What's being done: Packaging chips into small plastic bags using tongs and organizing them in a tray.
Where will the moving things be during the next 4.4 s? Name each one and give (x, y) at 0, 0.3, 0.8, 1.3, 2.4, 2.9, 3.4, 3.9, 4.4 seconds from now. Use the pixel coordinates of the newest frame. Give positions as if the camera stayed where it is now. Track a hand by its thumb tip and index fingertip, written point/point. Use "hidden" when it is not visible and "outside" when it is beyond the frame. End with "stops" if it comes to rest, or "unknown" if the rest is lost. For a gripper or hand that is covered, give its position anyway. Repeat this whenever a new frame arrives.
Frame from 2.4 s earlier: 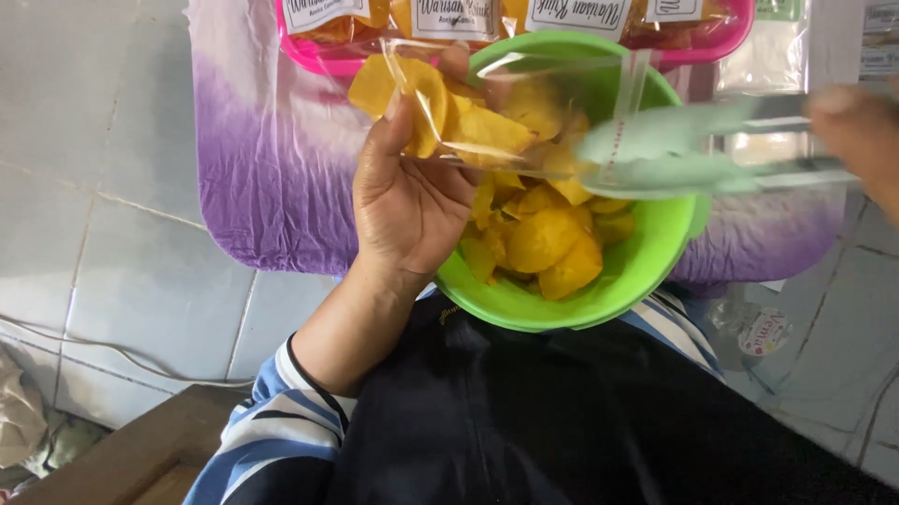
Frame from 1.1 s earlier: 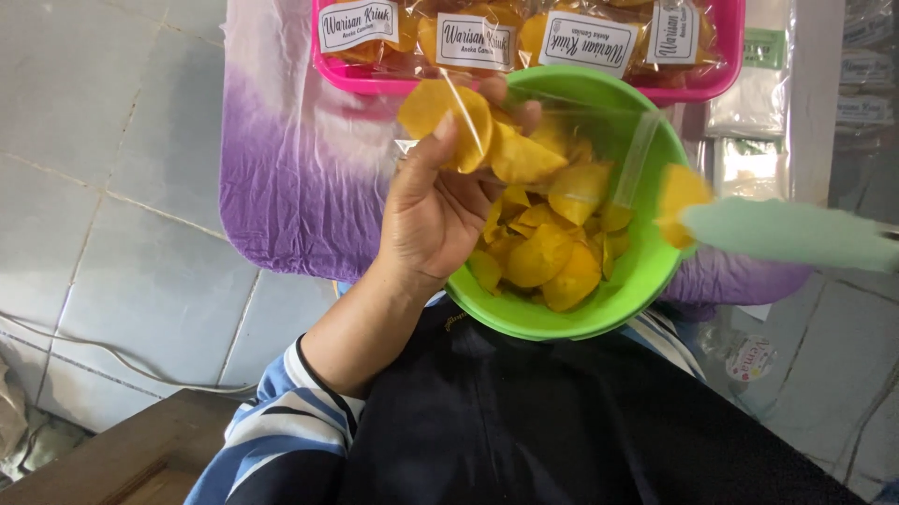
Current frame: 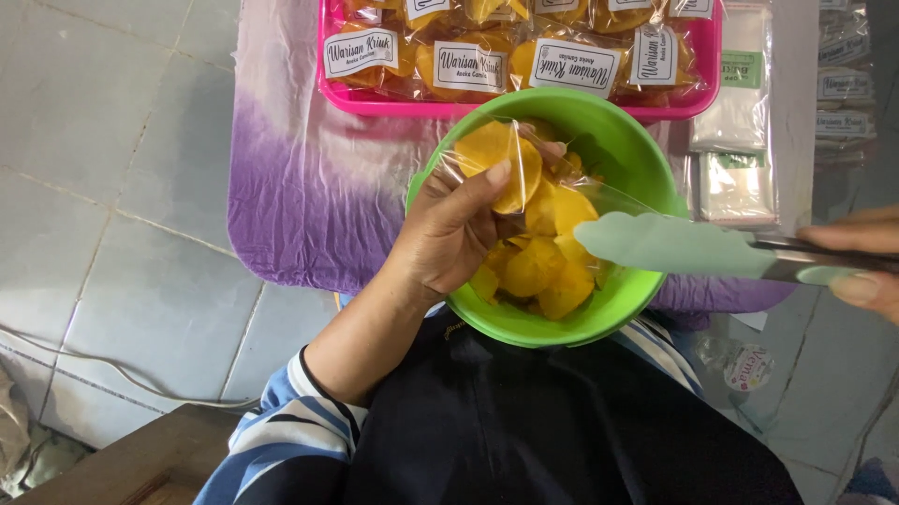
metal tongs with mint green tips: (759, 255) (745, 248) (774, 246) hidden (742, 247) (729, 254) (698, 269) (685, 266) (722, 252)
yellow chip: (575, 224) (557, 205) (561, 203) hidden hidden hidden hidden hidden hidden
left hand: (506, 166)/(532, 135) (515, 183)/(520, 139) (501, 169)/(510, 137) (503, 169)/(517, 139) (503, 171)/(516, 142) (505, 168)/(518, 139) (524, 196)/(524, 141) (524, 182)/(518, 144) (523, 184)/(533, 130)
right hand: (837, 278)/(808, 232) (817, 278)/(798, 228) (841, 266)/(834, 244) unknown

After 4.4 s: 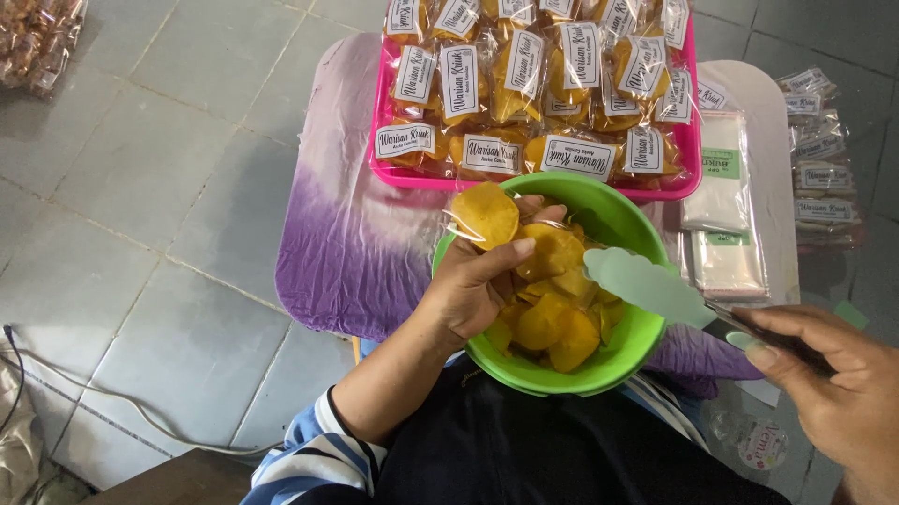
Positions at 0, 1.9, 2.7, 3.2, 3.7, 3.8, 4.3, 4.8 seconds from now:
metal tongs with mint green tips: (707, 313) (781, 292) hidden hidden hidden (741, 264) (567, 268) (608, 260)
clear plastic bag of chips: (523, 238) (554, 272) (574, 304) (553, 297) (496, 230) (499, 223) (421, 270) (573, 270)
left hand: (530, 244)/(539, 203) (456, 269)/(550, 240) (577, 324)/(601, 290) (550, 311)/(574, 264) (514, 249)/(500, 205) (514, 245)/(499, 202) (440, 282)/(427, 240) (573, 267)/(582, 232)
right hand: (751, 345)/(745, 307) (848, 335)/(840, 289) unknown

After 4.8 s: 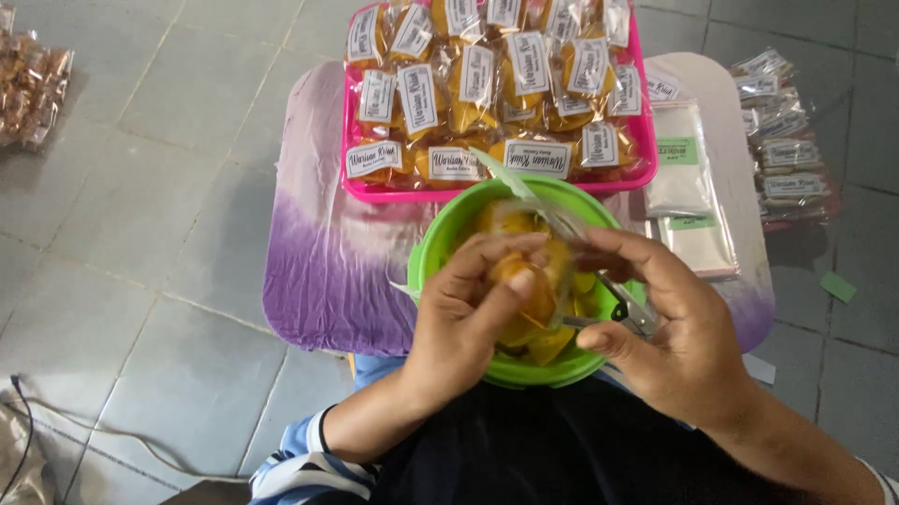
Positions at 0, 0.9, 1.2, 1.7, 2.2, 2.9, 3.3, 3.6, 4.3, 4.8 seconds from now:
clear plastic bag of chips: (527, 281) (549, 259) (546, 272) (556, 295) (572, 306) (574, 324) (554, 306) (514, 278) (507, 236) (500, 254)
white printed paper label: hidden hidden hidden hidden hidden hidden hidden hidden (642, 70) (702, 47)
left hand: (526, 278)/(532, 244) (570, 319)/(544, 238) (549, 296)/(540, 226) (555, 297)/(572, 267) (561, 299)/(580, 291) (576, 384)/(588, 325) (559, 361)/(573, 328) (529, 326)/(537, 278) (513, 281)/(525, 256) (505, 303)/(528, 276)
right hand: (580, 339)/(590, 233) (590, 297)/(580, 276) (651, 290)/(650, 236) (589, 297)/(601, 296) (607, 298)/(617, 296) (616, 304)/(630, 284) (650, 294)/(660, 281) (788, 170)/(789, 172) (638, 88)/(656, 78) (719, 51)/(715, 49)

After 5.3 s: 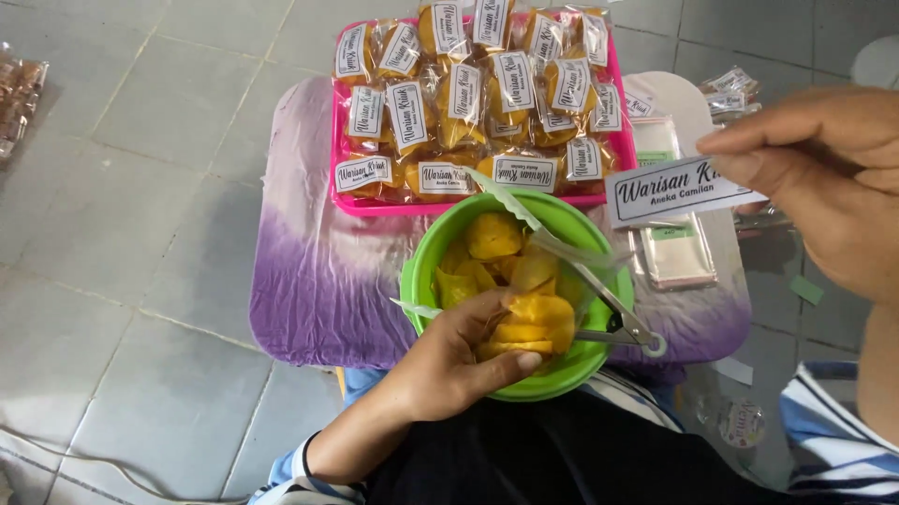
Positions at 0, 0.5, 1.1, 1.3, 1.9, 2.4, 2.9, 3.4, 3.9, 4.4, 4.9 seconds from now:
clear plastic bag of chips: (541, 311) (576, 331) (595, 331) (596, 332) (584, 308) (585, 312) (575, 298) (564, 290) (579, 291) (579, 295) (605, 312)
white printed paper label: (684, 188) (685, 309) (645, 321) (638, 325) (600, 296) (600, 298) (587, 302) (557, 297) (568, 302) (550, 297) hidden
left hand: (534, 361)/(547, 307) (563, 374)/(563, 313) (573, 371)/(574, 317) (572, 369)/(576, 318) (562, 356)/(567, 290) (553, 348)/(550, 273) (530, 304)/(522, 246) (529, 301)/(518, 246) (516, 295)/(539, 251) (529, 310)/(547, 270) (549, 323)/(578, 265)
right hand: (721, 153)/(710, 139) (710, 271)/(672, 263) (664, 274)/(663, 269) (664, 271)/(660, 276) (763, 246)/(676, 265) (778, 283)/(666, 291) (717, 297)/(638, 297) (704, 294)/(622, 281) (674, 269)/(663, 256) (741, 203)/(751, 145) (673, 269)/(671, 270)

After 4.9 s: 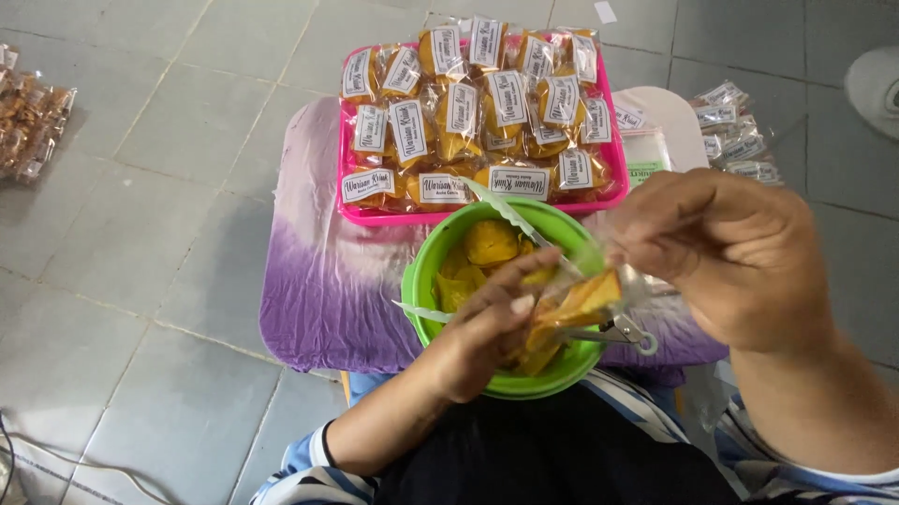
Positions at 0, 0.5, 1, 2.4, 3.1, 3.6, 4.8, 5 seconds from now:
clear plastic bag of chips: (579, 297) (542, 287) (549, 287) (563, 322) (558, 311) (524, 307) (565, 276) (553, 281)
left hand: (529, 310)/(561, 260) (542, 276)/(542, 260) (526, 258)/(555, 234) (541, 282)/(565, 268) (569, 312)/(545, 241) (538, 281)/(519, 225) (562, 308)/(553, 254) (545, 293)/(538, 247)
right hand: (632, 251)/(629, 252) (587, 246)/(594, 194) (584, 261)/(585, 244) (602, 292)/(602, 288) (607, 282)/(602, 297) (513, 380)/(535, 290) (591, 318)/(593, 262) (582, 327)/(583, 248)

